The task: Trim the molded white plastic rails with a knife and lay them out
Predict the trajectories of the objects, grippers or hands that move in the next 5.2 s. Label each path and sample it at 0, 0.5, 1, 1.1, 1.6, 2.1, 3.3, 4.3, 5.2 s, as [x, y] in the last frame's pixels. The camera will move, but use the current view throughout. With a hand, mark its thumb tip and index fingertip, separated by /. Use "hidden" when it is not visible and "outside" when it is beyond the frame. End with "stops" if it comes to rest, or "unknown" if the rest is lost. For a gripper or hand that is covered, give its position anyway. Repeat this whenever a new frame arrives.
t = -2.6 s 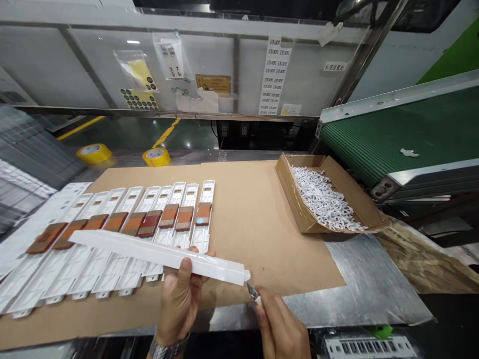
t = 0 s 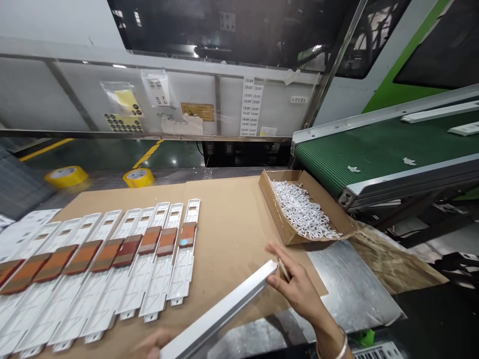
white plastic rail: [217, 315] [176, 278] [180, 267] [180, 269] [181, 269] [180, 270] [160, 274] [141, 280] [141, 280]
cream-handled trimming knife: [284, 270] [243, 325] [235, 339] [232, 337] [226, 342] [224, 342] [244, 324] [234, 320] [233, 320]
right hand: [269, 275]/[269, 247] [225, 336]/[219, 302] [238, 343]/[232, 358] [235, 338]/[230, 353] [228, 338]/outside [227, 340]/outside [244, 332]/[237, 306] [237, 331]/[234, 304] [236, 332]/[234, 306]

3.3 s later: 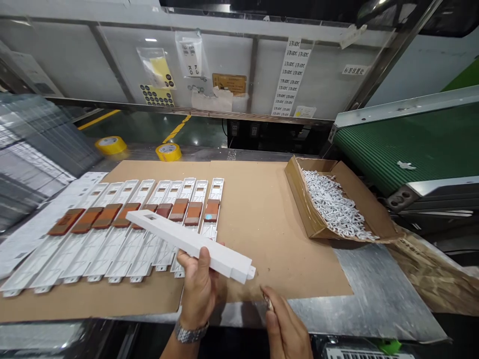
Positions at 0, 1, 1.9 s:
white plastic rail: [192, 242] [176, 244] [176, 245]
cream-handled trimming knife: [269, 304] [257, 298] [257, 297]
left hand: [205, 246]/[196, 249] [213, 250]/[186, 244] [213, 249]/[185, 244]
right hand: [269, 312]/[262, 287] [260, 308]/[258, 284] [259, 309]/[258, 285]

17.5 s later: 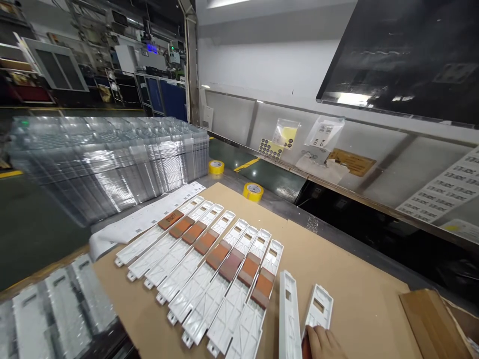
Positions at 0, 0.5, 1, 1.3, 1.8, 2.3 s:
brown block with blue sticker: hidden [320, 339] outside outside outside outside

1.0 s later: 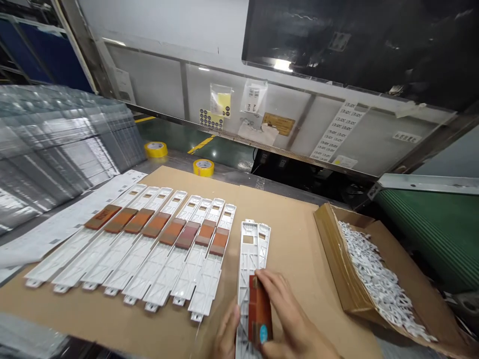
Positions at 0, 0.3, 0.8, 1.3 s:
white plastic rail: [248, 294] [250, 307] [251, 319] [246, 286]
brown block with blue sticker: [260, 311] [251, 328] [246, 344] [242, 284]
left hand: [235, 307]/[243, 301] [246, 335]/[252, 306] unknown
right hand: [274, 336]/[256, 273] [263, 357]/[249, 293] [256, 294]/[253, 292] unknown

